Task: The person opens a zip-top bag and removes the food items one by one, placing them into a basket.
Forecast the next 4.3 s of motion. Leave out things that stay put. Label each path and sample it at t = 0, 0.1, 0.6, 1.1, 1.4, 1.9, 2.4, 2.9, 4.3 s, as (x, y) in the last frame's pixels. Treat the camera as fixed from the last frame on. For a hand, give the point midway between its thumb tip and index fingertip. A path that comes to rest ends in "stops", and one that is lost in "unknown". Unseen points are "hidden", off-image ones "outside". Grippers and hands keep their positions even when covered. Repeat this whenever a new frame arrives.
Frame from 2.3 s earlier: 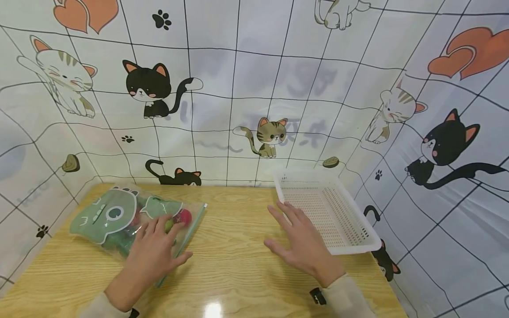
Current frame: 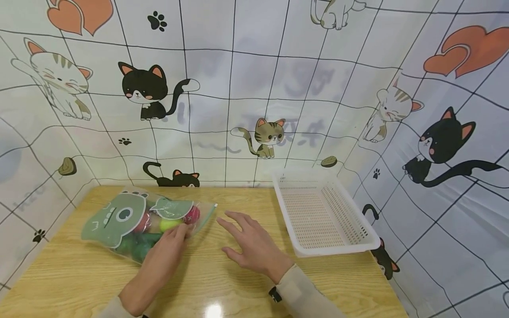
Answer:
clear zip-top bag with green dinosaur print: (146, 225) (148, 225) (155, 227) (163, 227) (168, 228) (177, 225) (187, 222) (194, 217) (185, 223)
small red apple: (192, 215) (193, 214) (200, 217) (211, 221) (216, 222) hidden hidden hidden hidden
left hand: (192, 238) (193, 239) (202, 238) (209, 246) (211, 246) (212, 242) (216, 239) (210, 234) (242, 236)
right hand: (223, 234) (222, 234) (218, 231) (220, 230) (226, 231) (234, 230) (237, 233) stops

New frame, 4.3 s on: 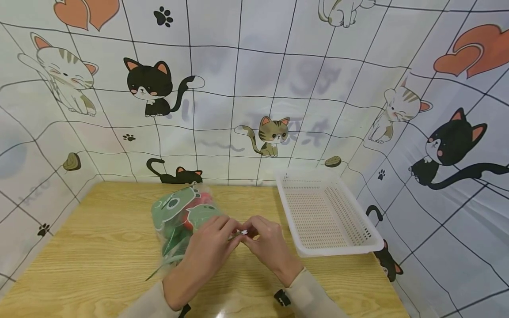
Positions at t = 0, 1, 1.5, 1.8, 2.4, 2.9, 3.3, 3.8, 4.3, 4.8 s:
clear zip-top bag with green dinosaur print: (188, 221) (189, 220) (192, 218) (194, 218) (199, 219) (205, 221) stops
dark green cucumber: hidden hidden hidden hidden (215, 238) (219, 235) (220, 235) (221, 236) (223, 237) (225, 238)
left hand: (245, 235) (229, 235) (216, 240) (210, 245) (199, 255) (185, 262) (189, 263) (206, 253) (226, 244) (223, 238)
right hand: (242, 234) (247, 225) (252, 220) (255, 217) (262, 213) (266, 210) stops

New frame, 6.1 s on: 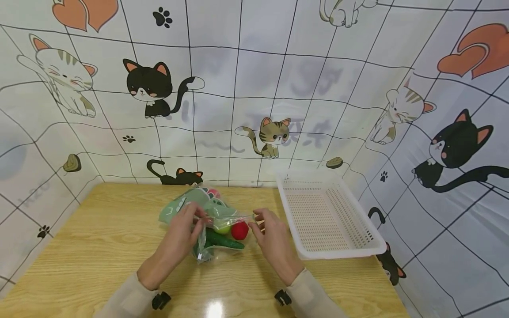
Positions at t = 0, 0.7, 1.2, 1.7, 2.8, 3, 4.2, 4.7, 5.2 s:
small red apple: (239, 231) (238, 232) (238, 234) (237, 236) (238, 236) (238, 232) (294, 205) (317, 213) (329, 223)
left hand: (207, 219) (218, 223) (215, 224) stops
right hand: (254, 219) (242, 229) (237, 232) (236, 235) (238, 238) (237, 236) (300, 207) (321, 214) (335, 221)

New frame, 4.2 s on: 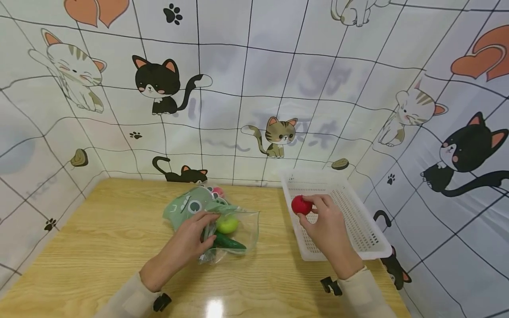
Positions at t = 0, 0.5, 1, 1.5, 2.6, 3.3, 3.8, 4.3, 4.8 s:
small red apple: (301, 206) (324, 214) (336, 224) (340, 230) (329, 226) stops
right hand: (305, 208) (326, 215) (339, 223) (345, 229) (345, 225) (318, 213) (278, 212) (247, 226) (235, 239)

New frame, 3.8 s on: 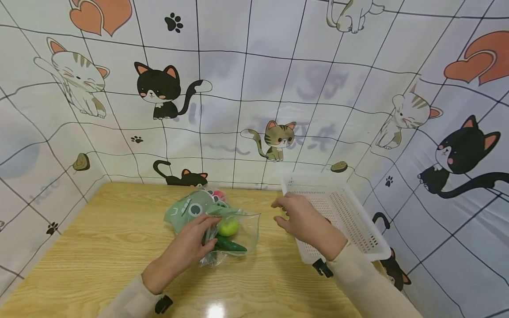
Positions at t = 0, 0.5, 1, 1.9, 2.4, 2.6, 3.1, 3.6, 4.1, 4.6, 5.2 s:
dark green cucumber: (227, 246) (227, 246) (227, 246) (224, 243) (224, 241) (225, 240) (227, 238) (231, 236) (237, 232) (255, 217) (277, 199)
right hand: (277, 214) (246, 228) (235, 242) (231, 247) (234, 246) (234, 246) (239, 244) (247, 241) (255, 233) (272, 217) (294, 201)

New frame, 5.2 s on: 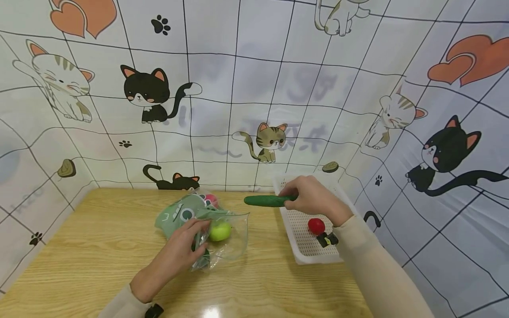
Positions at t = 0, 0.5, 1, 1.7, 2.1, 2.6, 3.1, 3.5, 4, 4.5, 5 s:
dark green cucumber: (270, 201) (293, 193) (306, 193) (318, 207) (319, 211) stops
right hand: (286, 202) (307, 196) (320, 197) (329, 206) (330, 210) (329, 213) (321, 211) (310, 201) (293, 201) (268, 209) (235, 232)

